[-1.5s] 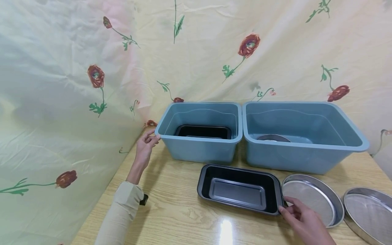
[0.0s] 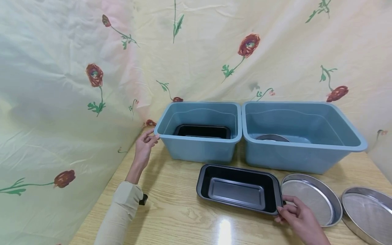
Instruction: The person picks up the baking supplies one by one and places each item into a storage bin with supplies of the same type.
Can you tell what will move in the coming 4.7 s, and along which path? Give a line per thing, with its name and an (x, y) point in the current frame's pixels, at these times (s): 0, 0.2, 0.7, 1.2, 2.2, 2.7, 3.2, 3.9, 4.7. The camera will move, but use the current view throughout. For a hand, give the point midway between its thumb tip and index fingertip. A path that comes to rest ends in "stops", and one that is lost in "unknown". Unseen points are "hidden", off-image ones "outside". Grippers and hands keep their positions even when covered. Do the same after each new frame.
black rectangular loaf pan: (239, 189) (240, 189) (243, 189) (240, 192) (237, 189) (235, 187) (233, 184) (229, 179) (227, 176)
right hand: (287, 203) (289, 202) (292, 200) (289, 204) (290, 201) (289, 198) (288, 196) (286, 190) (285, 187)

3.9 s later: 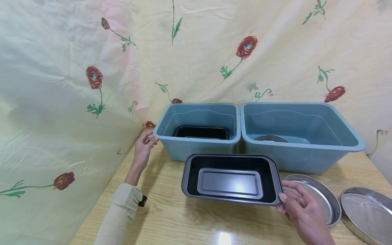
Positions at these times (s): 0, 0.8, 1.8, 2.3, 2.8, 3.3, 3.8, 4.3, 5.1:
black rectangular loaf pan: (231, 179) (229, 175) (224, 167) (222, 162) (220, 156) (219, 152) (217, 149) (216, 145) (212, 138)
right hand: (286, 188) (285, 185) (280, 176) (278, 172) (275, 165) (273, 161) (270, 157) (268, 152) (263, 145)

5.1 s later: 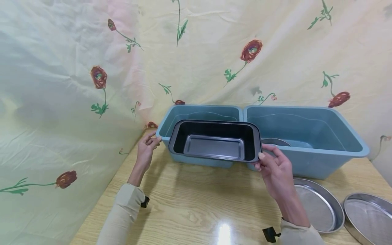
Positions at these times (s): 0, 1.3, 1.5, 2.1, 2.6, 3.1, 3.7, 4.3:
black rectangular loaf pan: (215, 141) (213, 134) (212, 133) (210, 129) (209, 126) (209, 123) (208, 122) (206, 122)
right hand: (266, 148) (261, 141) (261, 141) (257, 137) (254, 133) (253, 129) (250, 126) (242, 125)

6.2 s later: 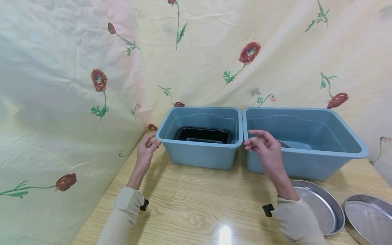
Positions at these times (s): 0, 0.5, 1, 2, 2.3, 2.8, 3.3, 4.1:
left hand: (164, 136) (163, 137) (179, 143) (225, 168) (239, 174) (254, 179) (264, 183) (272, 186)
right hand: (257, 134) (264, 140) (273, 143) (298, 151) (305, 154) (317, 156) (336, 156) (369, 158)

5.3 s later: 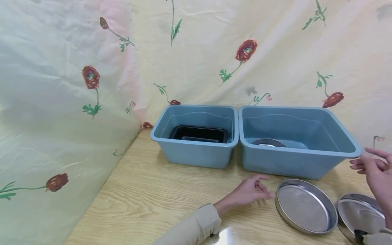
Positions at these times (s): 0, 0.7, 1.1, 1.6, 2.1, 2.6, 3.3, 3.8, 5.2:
left hand: (279, 187) (282, 189) (286, 191) (286, 193) stops
right hand: (372, 152) (367, 149) (365, 149) stops

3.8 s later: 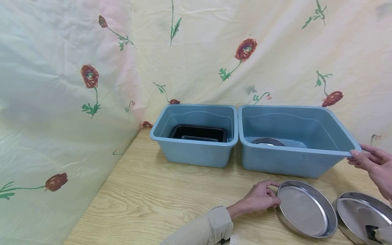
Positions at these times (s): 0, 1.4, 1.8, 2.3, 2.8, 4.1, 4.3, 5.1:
round metal sieve: (307, 209) (309, 209) (308, 209) (310, 208) (309, 206) (309, 197) (311, 198) (314, 196)
left hand: (288, 195) (287, 194) (287, 195) (287, 192) (286, 190) (286, 182) (286, 182) (288, 179)

